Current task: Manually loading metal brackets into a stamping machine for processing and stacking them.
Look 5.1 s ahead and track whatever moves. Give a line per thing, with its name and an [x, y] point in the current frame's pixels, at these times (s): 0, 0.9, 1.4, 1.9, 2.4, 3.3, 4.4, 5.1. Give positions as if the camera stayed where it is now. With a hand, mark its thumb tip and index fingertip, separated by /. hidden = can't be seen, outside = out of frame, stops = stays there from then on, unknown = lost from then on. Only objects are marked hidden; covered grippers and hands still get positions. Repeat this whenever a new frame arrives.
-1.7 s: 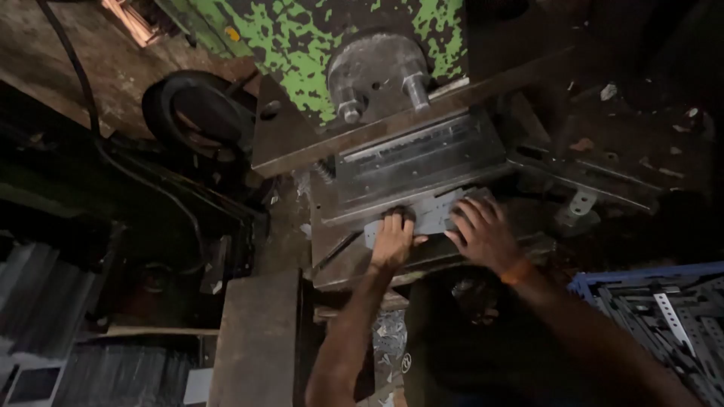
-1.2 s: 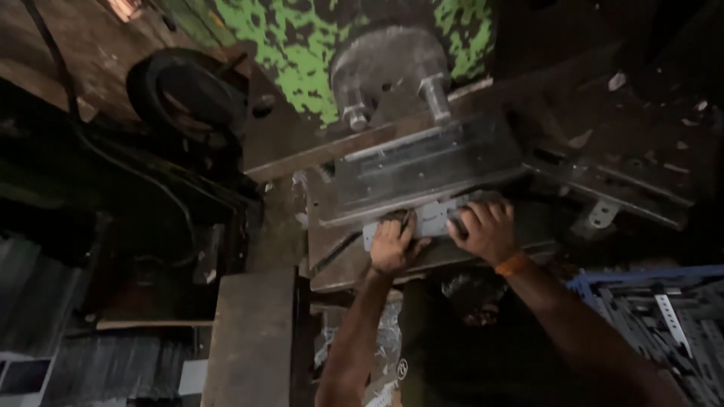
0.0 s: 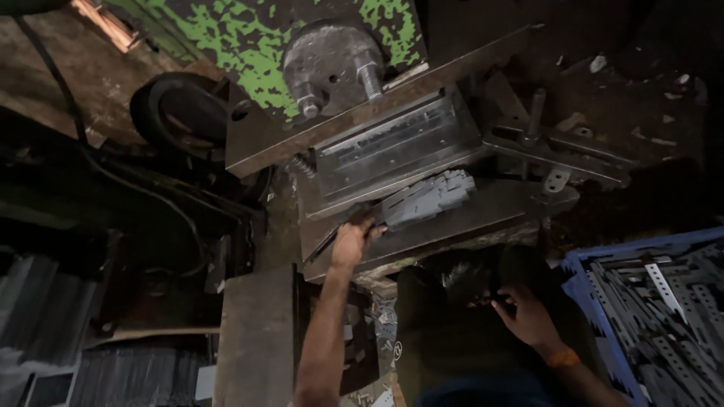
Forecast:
slotted metal bracket: [395, 203] [388, 145] [389, 143] [389, 143] [398, 149] [413, 162] [554, 299] [549, 297]
slotted metal bracket: hidden hidden hidden hidden hidden [381, 195] [400, 127] [409, 146]
left hand: [384, 229]/[374, 215] [374, 169]/[376, 148] [386, 224]/[369, 206] [394, 228]/[375, 211] [374, 228]/[368, 203] [361, 224]/[362, 209] [392, 151]/[394, 132] [361, 238]/[352, 213]
right hand: [494, 303]/[501, 291] [494, 304]/[500, 290] [491, 302]/[498, 290] [486, 309]/[492, 299] [492, 286]/[497, 273] [407, 180]/[412, 167] [556, 277]/[538, 275] [555, 274]/[535, 270]

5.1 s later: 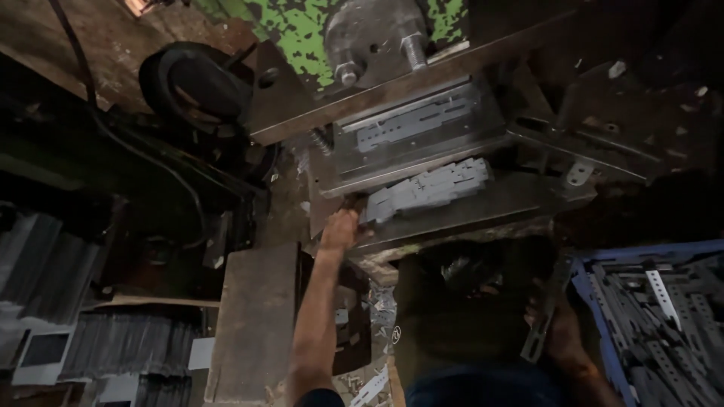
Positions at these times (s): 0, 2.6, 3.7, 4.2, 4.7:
slotted metal bracket: [546, 310] [525, 367] [508, 352] [500, 351] [548, 304]
right hand: [556, 287]/[536, 281] [518, 355]/[513, 348] [514, 340]/[505, 337] [509, 361]/[517, 346] [559, 313]/[561, 288]

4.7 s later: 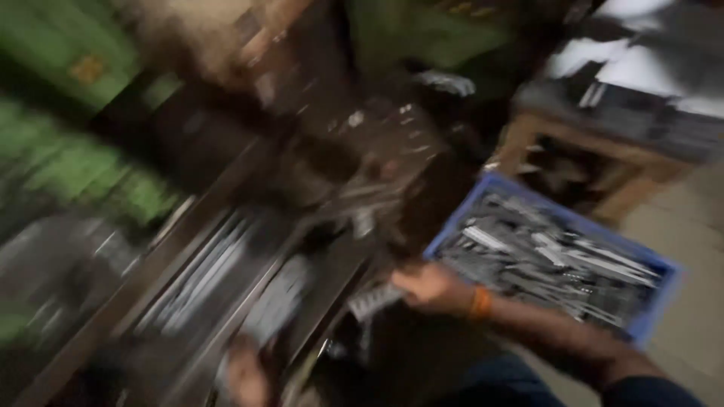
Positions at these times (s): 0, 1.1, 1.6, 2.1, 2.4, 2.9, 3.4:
slotted metal bracket: [396, 291] hidden [422, 292] [421, 310] [413, 288] [396, 278] [392, 272]
slotted metal bracket: [204, 279] [212, 249] [420, 292] [421, 310] [417, 286] [401, 274] [397, 268]
slotted metal bracket: hidden hidden hidden hidden [188, 294] [149, 274] [149, 274]
right hand: [403, 295]/[387, 279] [245, 295]/[248, 285] [419, 286]/[407, 285] [438, 318]/[410, 312] [412, 284]/[403, 289] [392, 277]/[384, 281] [393, 273]/[381, 279]

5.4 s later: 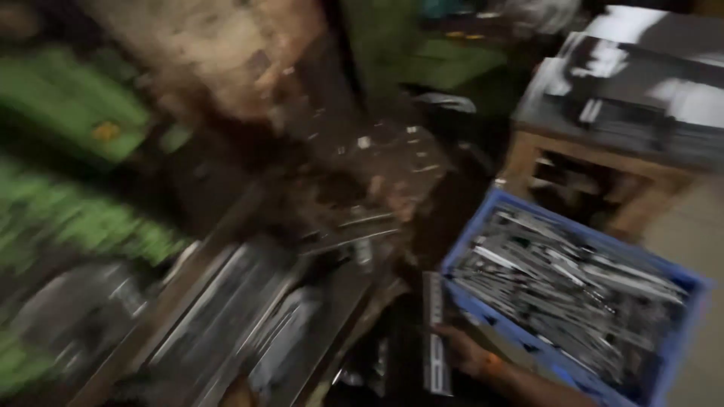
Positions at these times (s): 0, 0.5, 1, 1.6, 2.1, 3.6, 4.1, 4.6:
slotted metal bracket: [436, 333] [427, 307] [411, 306] [400, 277] [254, 323] [674, 282] [613, 257] hidden
slotted metal bracket: [436, 333] [428, 306] [413, 305] [401, 274] [254, 323] [674, 282] [613, 257] hidden
slotted metal bracket: [436, 333] [421, 314] [408, 310] [393, 286] [229, 351] [666, 274] [608, 251] hidden
slotted metal bracket: [258, 343] [208, 306] [181, 312] [181, 312] [181, 312] [666, 275] [608, 252] hidden
left hand: [254, 388]/[248, 370] [212, 331]/[203, 313] [252, 350]/[226, 348] [263, 360]/[236, 363] [269, 358]/[239, 360] [269, 359]/[250, 357] [272, 355]/[251, 355] [275, 361]/[253, 360]
right hand: [457, 327]/[431, 317] [423, 306]/[415, 305] [415, 302]/[402, 302] [400, 303]/[395, 286] [267, 319]/[248, 300] [645, 283]/[656, 282] [606, 279]/[624, 275] [522, 254]/[522, 235]

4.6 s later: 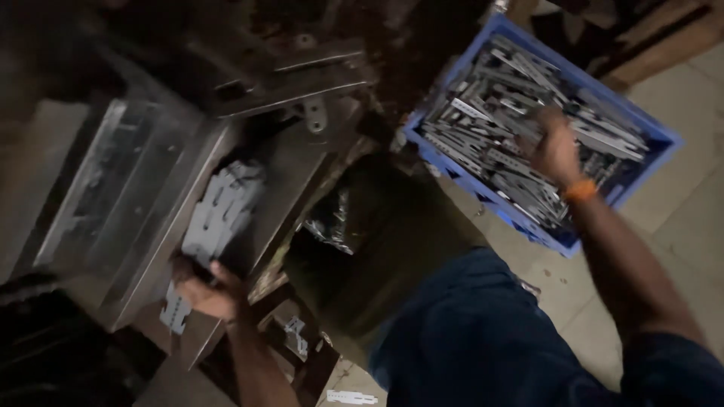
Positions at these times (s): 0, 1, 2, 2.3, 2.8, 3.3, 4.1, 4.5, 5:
slotted metal bracket: hidden hidden hidden hidden hidden hidden [144, 234] [126, 249] [123, 251]
left hand: [212, 262]/[185, 260] [181, 303]/[135, 298] [198, 273]/[184, 268] [214, 254]/[195, 251] [219, 241]/[194, 228] [206, 248]/[195, 229] [184, 253]/[170, 228] [176, 260]/[157, 234] [170, 261]/[147, 245]
right hand: [516, 143]/[523, 118] [343, 219]/[328, 212] [362, 226]/[351, 221] [374, 234]/[371, 228] [374, 234]/[371, 228] [371, 231]/[367, 224] [353, 214]/[348, 207] [348, 211]/[344, 203] [349, 207]/[344, 198]

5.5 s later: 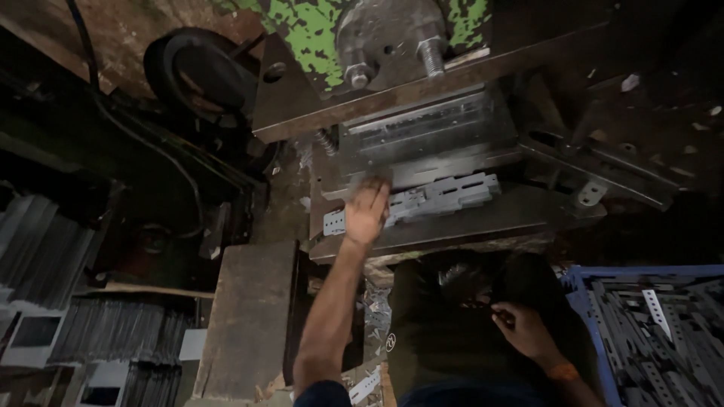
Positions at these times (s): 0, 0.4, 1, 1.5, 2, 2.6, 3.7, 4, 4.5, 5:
slotted metal bracket: [416, 170] [420, 129] [417, 129] [417, 129] [417, 129] [417, 129] [417, 129] [405, 131] [387, 132] [535, 239]
slotted metal bracket: hidden hidden hidden hidden hidden hidden [423, 192] [418, 193] [406, 193] [414, 189]
left hand: [385, 199]/[388, 180] [405, 161]/[403, 144] [359, 224]/[363, 204] [358, 224]/[364, 204] [355, 225]/[359, 207] [404, 219]/[401, 193] [404, 218]/[402, 199] [387, 220]/[398, 201] [398, 221]/[394, 207] [382, 215]/[389, 199]
right hand: [494, 316]/[493, 307] [492, 317]/[492, 307] [489, 312]/[490, 304] [491, 311]/[492, 303] [491, 309]/[492, 299] [489, 311]/[488, 302] [488, 321]/[489, 311] [485, 287]/[485, 276] [404, 166]/[413, 131] [539, 259]/[536, 245]

